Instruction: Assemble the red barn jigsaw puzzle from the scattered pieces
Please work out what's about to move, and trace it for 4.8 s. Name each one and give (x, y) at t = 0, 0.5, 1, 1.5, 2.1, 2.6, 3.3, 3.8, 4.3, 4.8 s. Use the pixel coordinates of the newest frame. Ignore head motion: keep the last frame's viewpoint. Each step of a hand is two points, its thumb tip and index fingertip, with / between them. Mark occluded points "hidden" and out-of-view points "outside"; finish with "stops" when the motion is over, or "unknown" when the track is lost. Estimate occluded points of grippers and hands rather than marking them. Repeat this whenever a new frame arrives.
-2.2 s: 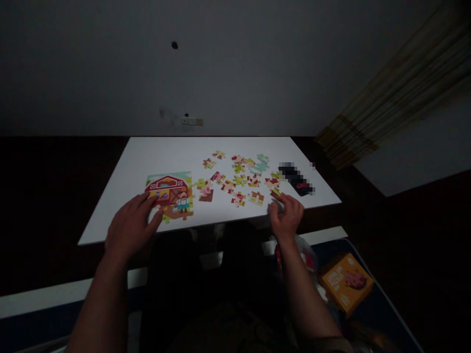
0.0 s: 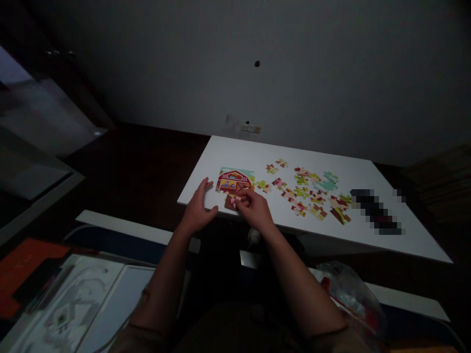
brown and pink corner piece: (232, 202) (221, 198) (221, 198) (221, 200) (220, 200) (220, 200) (220, 202) (219, 208) (221, 206) (224, 201)
left hand: (215, 206)/(209, 178) (217, 215)/(222, 201) (218, 216)/(222, 202) (217, 217)/(221, 204) (218, 215)/(221, 204) (218, 215)/(221, 204) (217, 215)/(220, 205) (216, 215)/(217, 210) (219, 215)/(220, 207) (223, 214)/(226, 202)
right hand: (237, 200)/(237, 196) (231, 199)/(228, 198) (243, 212)/(238, 205) (243, 212)/(238, 204) (243, 212)/(239, 205) (243, 212)/(240, 205) (243, 213)/(240, 206) (243, 212)/(240, 206) (241, 212)/(237, 199) (240, 205)/(238, 189)

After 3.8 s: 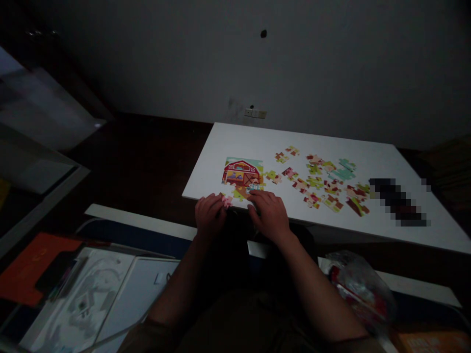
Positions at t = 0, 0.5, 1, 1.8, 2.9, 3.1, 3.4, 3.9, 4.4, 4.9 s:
assembled red barn puzzle section: (243, 176) (243, 171) (244, 163) stops
brown and pink corner piece: (226, 201) (227, 199) (231, 193) (253, 196) (270, 194) (271, 195) (271, 195) (271, 195) (239, 189) hidden
pink and brown edge piece: (290, 174) (290, 174) (290, 174) (290, 174) (290, 174) (290, 174) (288, 172) (283, 169) (243, 179) hidden
left hand: (223, 209)/(224, 203) (226, 209)/(227, 200) (231, 209)/(234, 196) (258, 214)/(261, 198) (269, 195)/(267, 181) (268, 195)/(267, 181) (266, 197)/(266, 182) (260, 201)/(267, 193) (241, 211)/(245, 195) (249, 212)/(249, 191)
right hand: (253, 206)/(249, 200) (251, 206)/(245, 192) (249, 198)/(246, 181) (266, 209)/(258, 201) (282, 209)/(276, 195) (294, 194)/(289, 186) (293, 175)/(298, 172) (289, 171)/(284, 165) (248, 184)/(243, 180) (257, 190)/(250, 185)

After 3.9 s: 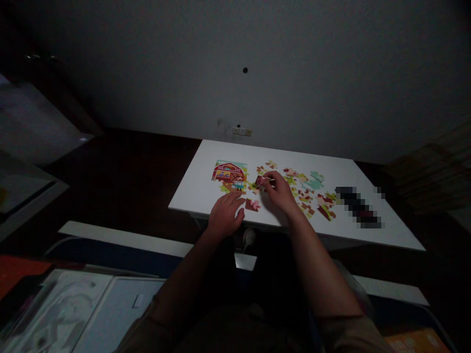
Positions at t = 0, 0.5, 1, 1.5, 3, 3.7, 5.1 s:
brown and pink corner piece: (252, 205) (224, 201) hidden hidden hidden hidden (215, 198)
pink and brown edge piece: (262, 181) (227, 190) hidden hidden hidden (226, 198) (222, 198)
left hand: (241, 210)/(247, 202) (224, 220)/(228, 204) (232, 221)/(231, 201) (235, 214)/(233, 200) (236, 213)/(232, 196) (237, 211)/(232, 194) (222, 215)/(222, 199)
right hand: (266, 183)/(261, 177) (231, 195)/(226, 191) (239, 201)/(233, 196) (240, 201)/(234, 196) (240, 201)/(235, 197) (246, 198)/(242, 190) (231, 205)/(224, 197)

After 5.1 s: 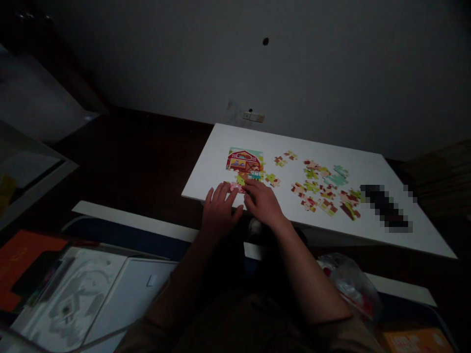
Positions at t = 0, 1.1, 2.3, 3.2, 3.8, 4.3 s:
left hand: (240, 206)/(241, 189) (243, 202)/(242, 187) (252, 205)/(252, 186) (249, 216)/(251, 199) (253, 215)/(255, 197) (251, 214)/(250, 195)
right hand: (249, 197)/(242, 188) (250, 197)/(245, 187) (323, 202)/(323, 195) (306, 193)/(302, 187) (303, 209)/(302, 200) (325, 215)/(326, 203)

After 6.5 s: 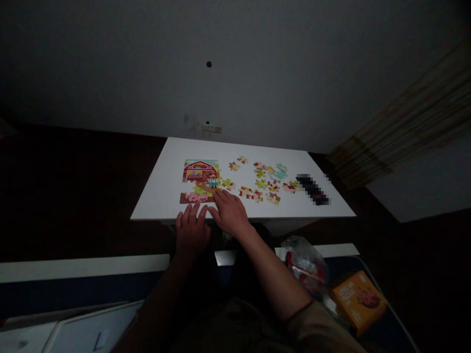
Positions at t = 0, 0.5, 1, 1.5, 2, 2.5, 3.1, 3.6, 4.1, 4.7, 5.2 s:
yellow-green edge piece: (269, 170) (269, 170) (269, 170) (269, 170) (269, 170) (269, 170) (269, 170) (271, 171) (267, 167) (190, 187) (189, 189)
right hand: (211, 207)/(212, 193) (213, 213)/(215, 194) (223, 223)/(224, 201) (229, 226)/(228, 203) (229, 226)/(228, 202) (228, 226)/(228, 203) (228, 227)/(227, 204) (274, 171)/(273, 167) (271, 170)/(269, 162) (187, 186)/(183, 182) (186, 186)/(181, 183)

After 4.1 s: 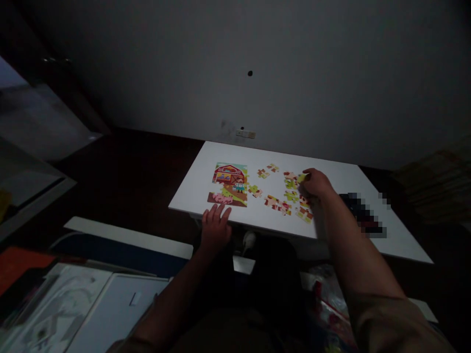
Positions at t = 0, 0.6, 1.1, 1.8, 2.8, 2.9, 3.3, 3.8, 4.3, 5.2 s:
pink and brown edge piece: (226, 200) (226, 200) (226, 200) (226, 200) (226, 200) (226, 200) (226, 200) hidden hidden (219, 206)
yellow-green edge piece: (302, 177) (218, 187) (217, 188) (216, 188) (219, 187) hidden hidden hidden hidden hidden
left hand: (227, 225)/(231, 210) (226, 228)/(229, 211) (225, 229)/(228, 211) (225, 228)/(229, 211) (221, 196)/(221, 183) (226, 197)/(224, 184) (221, 206)/(219, 190) (239, 197)/(235, 180) (240, 198)/(238, 182) (238, 185)/(235, 173)
right hand: (306, 182)/(305, 173) (217, 186)/(214, 182) (216, 185)/(212, 182) (215, 190)/(213, 188) (224, 203)/(217, 193) (231, 209)/(224, 198) (259, 210)/(254, 205) stops

